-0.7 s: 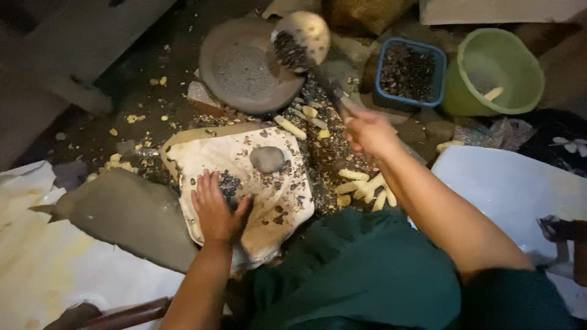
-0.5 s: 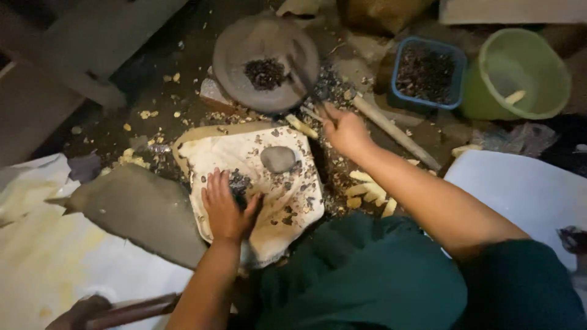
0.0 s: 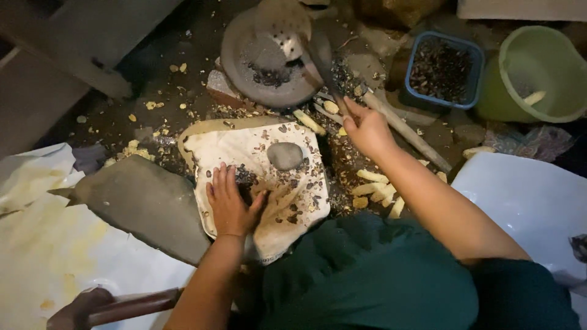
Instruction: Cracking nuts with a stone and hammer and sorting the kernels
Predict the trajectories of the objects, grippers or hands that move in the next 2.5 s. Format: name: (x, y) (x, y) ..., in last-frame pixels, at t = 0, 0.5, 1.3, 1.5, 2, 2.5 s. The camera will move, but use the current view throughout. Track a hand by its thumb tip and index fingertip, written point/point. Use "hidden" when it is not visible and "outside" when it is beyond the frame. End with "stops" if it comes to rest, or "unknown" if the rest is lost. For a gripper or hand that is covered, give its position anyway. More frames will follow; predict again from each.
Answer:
long-handled perforated metal skimmer: (307, 57) (300, 78) (302, 65) (303, 78) stops
round grey stone: (285, 156) (285, 156) (285, 156) (285, 156) (273, 159) (290, 172)
left hand: (266, 194)/(234, 167) (264, 194)/(234, 168) (245, 191)/(230, 172) (235, 193)/(222, 175) (252, 204)/(248, 197) (265, 195)/(251, 173)
right hand: (347, 123)/(346, 104) (338, 124)/(335, 111) (341, 123)/(339, 109) (284, 161)/(281, 158) (275, 179)/(262, 162) (284, 185)/(282, 165)

